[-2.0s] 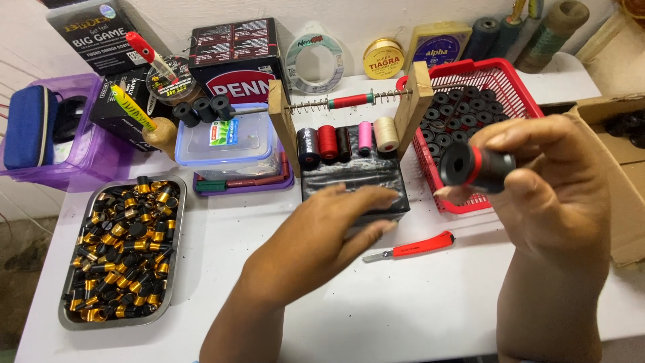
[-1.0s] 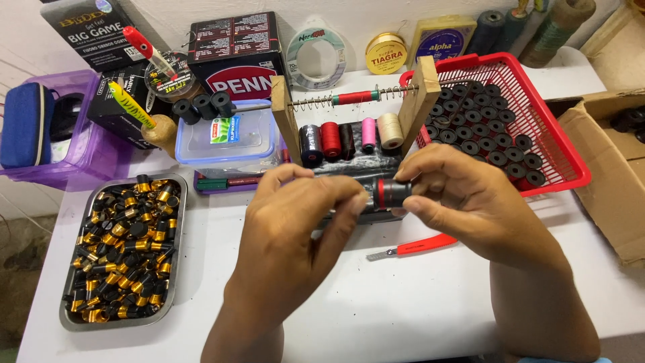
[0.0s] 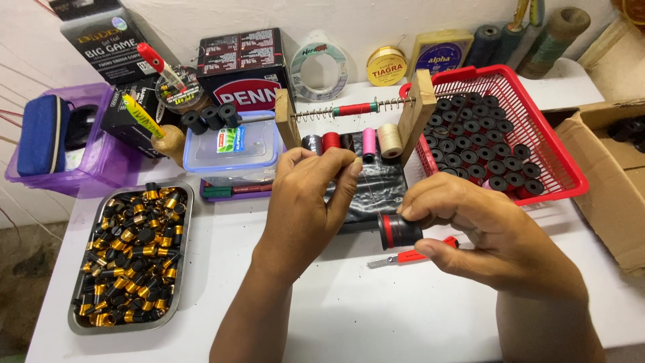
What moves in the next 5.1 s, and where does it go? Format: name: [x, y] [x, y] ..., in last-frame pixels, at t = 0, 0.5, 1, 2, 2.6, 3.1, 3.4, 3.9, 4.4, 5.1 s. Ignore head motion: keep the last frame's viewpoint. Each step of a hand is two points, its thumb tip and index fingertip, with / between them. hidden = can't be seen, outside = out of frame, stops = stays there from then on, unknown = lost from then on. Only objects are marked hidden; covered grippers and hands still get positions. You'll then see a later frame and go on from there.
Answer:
black cylindrical grip with red thread bands: [400, 230] [487, 189] [434, 147] [391, 212] [426, 195] [422, 164] [407, 170] [400, 174] [404, 185] [415, 190]
left hand: [357, 166]/[358, 170] [391, 197]/[386, 205] [396, 225]/[393, 224] [364, 173]/[363, 171] [378, 181]/[378, 180] [383, 184]/[399, 154] [385, 180]/[399, 149] [381, 177]/[397, 159] [388, 177]/[407, 164] [395, 186]/[417, 178]
right hand: [421, 250]/[409, 220] [519, 205]/[517, 171] [451, 149]/[448, 136] [408, 231]/[397, 200] [448, 220]/[443, 187] [443, 176]/[439, 152] [421, 190]/[420, 161] [407, 200]/[414, 162] [394, 194]/[396, 171] [403, 198]/[412, 178]

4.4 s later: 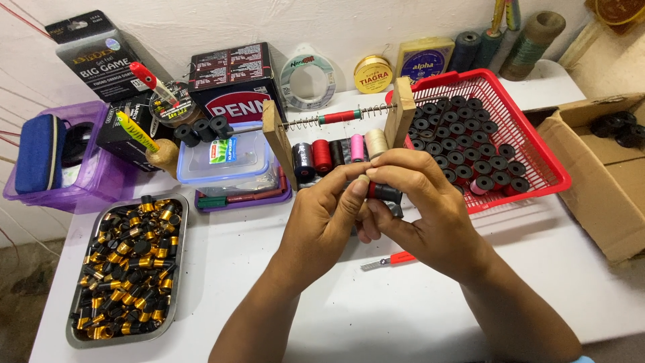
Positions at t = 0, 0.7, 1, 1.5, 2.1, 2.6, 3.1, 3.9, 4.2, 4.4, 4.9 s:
black cylindrical grip with red thread bands: [383, 190] [393, 194] [394, 195] [393, 195] [403, 181] [414, 192] [396, 180] [385, 195] [386, 209] [388, 218] [432, 168]
left hand: [365, 183]/[385, 169] [372, 191]/[396, 182] [373, 192]/[395, 183] [373, 191]/[394, 180] [383, 200]/[388, 155] [395, 206]/[398, 160] [376, 201]/[378, 154] [355, 193]/[355, 190] [351, 185]/[353, 185] [352, 186]/[354, 186] [386, 212]/[384, 160]
right hand: [375, 199]/[374, 177] [383, 203]/[390, 183] [381, 205]/[385, 181] [384, 203]/[388, 184] [398, 203]/[406, 163] [406, 203]/[415, 185] [406, 201]/[406, 157] [397, 207]/[387, 181] [398, 224]/[386, 192] [405, 235]/[393, 199] [454, 179]/[445, 153]

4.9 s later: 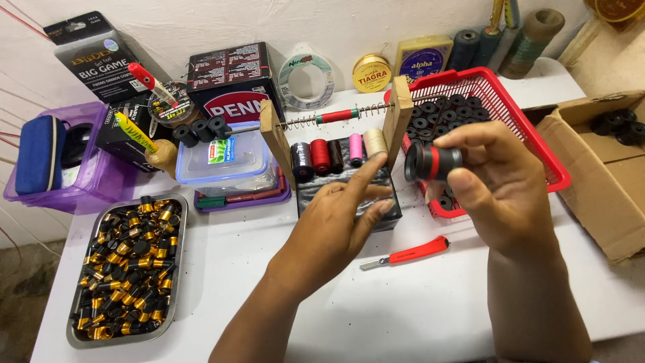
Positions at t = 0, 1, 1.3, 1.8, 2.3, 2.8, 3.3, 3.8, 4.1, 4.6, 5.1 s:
black cylindrical grip with red thread bands: [433, 162] [375, 204] [376, 212] [414, 191] [408, 158] [377, 204] [392, 209] [444, 157] [454, 151] [432, 142] [370, 194]
left hand: [387, 208]/[385, 156] [343, 182]/[345, 181] [347, 178]/[349, 178] [362, 185]/[365, 186] [371, 217]/[373, 215] [352, 189]/[352, 187] [357, 187]/[357, 183] [381, 221]/[391, 206] [376, 218]/[387, 214] [377, 234]/[377, 234] [334, 197]/[335, 196]
right hand: [455, 173]/[447, 148] [390, 221]/[379, 194] [390, 232]/[379, 201] [427, 220]/[427, 182] [421, 169]/[419, 148] [391, 217]/[383, 195] [410, 228]/[400, 192] [473, 166]/[458, 139] [488, 146]/[462, 138] [458, 139]/[441, 132] [385, 205]/[379, 184]

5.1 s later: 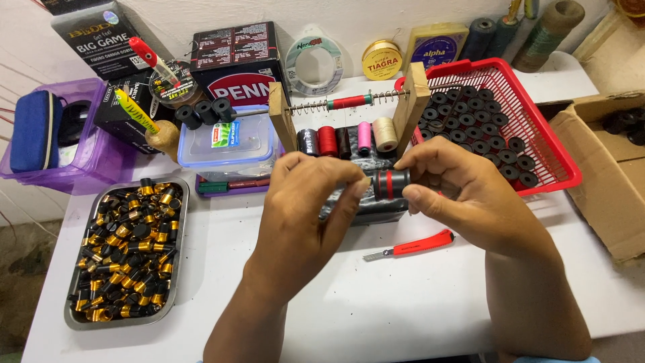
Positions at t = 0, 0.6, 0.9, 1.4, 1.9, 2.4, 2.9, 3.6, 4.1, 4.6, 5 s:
black cylindrical grip with red thread bands: [391, 184] [391, 192] [393, 193] [438, 203] [496, 139] [451, 143] [407, 194] [411, 215] [414, 224] [467, 202] [477, 135]
left hand: [360, 185]/[359, 184] [365, 167]/[364, 168] [367, 168]/[364, 167] [380, 183]/[377, 183] [408, 235]/[421, 214] [400, 237]/[403, 234] [358, 186]/[361, 184] [369, 171]/[370, 169] [371, 170]/[372, 170] [384, 184]/[384, 183] [402, 214]/[400, 208]
right hand: [406, 195]/[400, 173] [410, 215]/[398, 180] [412, 216]/[400, 189] [459, 230]/[462, 193] [517, 164]/[520, 122] [471, 152]/[465, 126] [424, 208]/[410, 182] [434, 237]/[419, 207] [434, 247]/[422, 216] [496, 233]/[496, 181] [504, 157]/[499, 118]

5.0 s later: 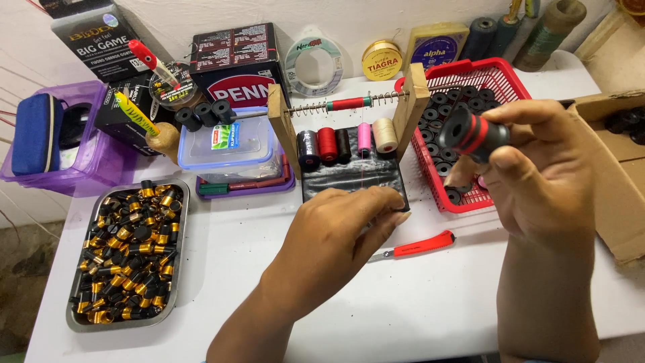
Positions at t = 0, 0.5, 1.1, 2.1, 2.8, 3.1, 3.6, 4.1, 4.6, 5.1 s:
black cylindrical grip with red thread bands: [475, 136] [398, 171] [393, 200] [454, 141] [393, 205] [396, 210] [419, 216] [452, 149] [391, 189] [389, 196]
left hand: [399, 216]/[397, 210] [360, 201]/[360, 200] [355, 171]/[354, 168] [397, 225]/[399, 213] [360, 184]/[363, 186] [366, 189]/[363, 189] [372, 198]/[372, 195] [386, 215]/[390, 212] [361, 197]/[360, 198] [357, 182]/[357, 179]
right hand: [502, 159]/[497, 118] [414, 184]/[406, 159] [413, 221]/[399, 186] [483, 150]/[467, 125] [412, 221]/[397, 192] [416, 228]/[400, 195] [444, 239]/[429, 198] [477, 159]/[464, 134] [411, 199]/[399, 174] [407, 212]/[394, 185]

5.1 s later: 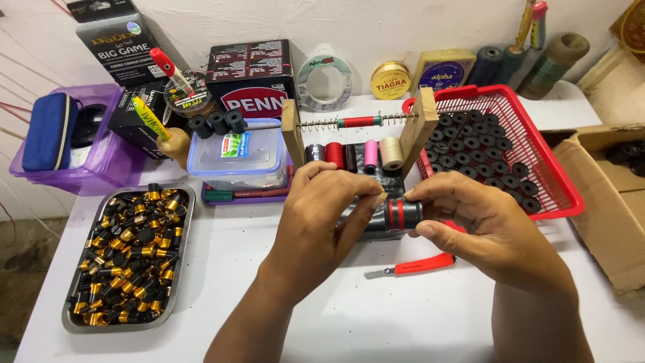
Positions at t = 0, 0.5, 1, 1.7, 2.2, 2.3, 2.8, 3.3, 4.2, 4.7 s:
black cylindrical grip with red thread bands: [403, 214] [407, 217] [470, 169] [435, 166] [404, 201] [403, 204] [404, 213] [420, 218] [421, 179] [400, 210]
left hand: [376, 198]/[377, 195] [378, 189]/[378, 187] [400, 216]/[406, 200] [392, 217]/[391, 217] [377, 193]/[377, 189] [376, 191]/[377, 187] [377, 186]/[378, 183] [385, 191]/[385, 187] [386, 226]/[388, 229] [376, 199]/[378, 198]
right hand: [420, 230]/[409, 203] [424, 241]/[413, 210] [493, 188]/[490, 157] [449, 170]/[442, 156] [420, 217]/[408, 190] [417, 221]/[407, 191] [422, 238]/[409, 202] [437, 242]/[428, 208] [436, 190]/[429, 166] [416, 227]/[404, 200]

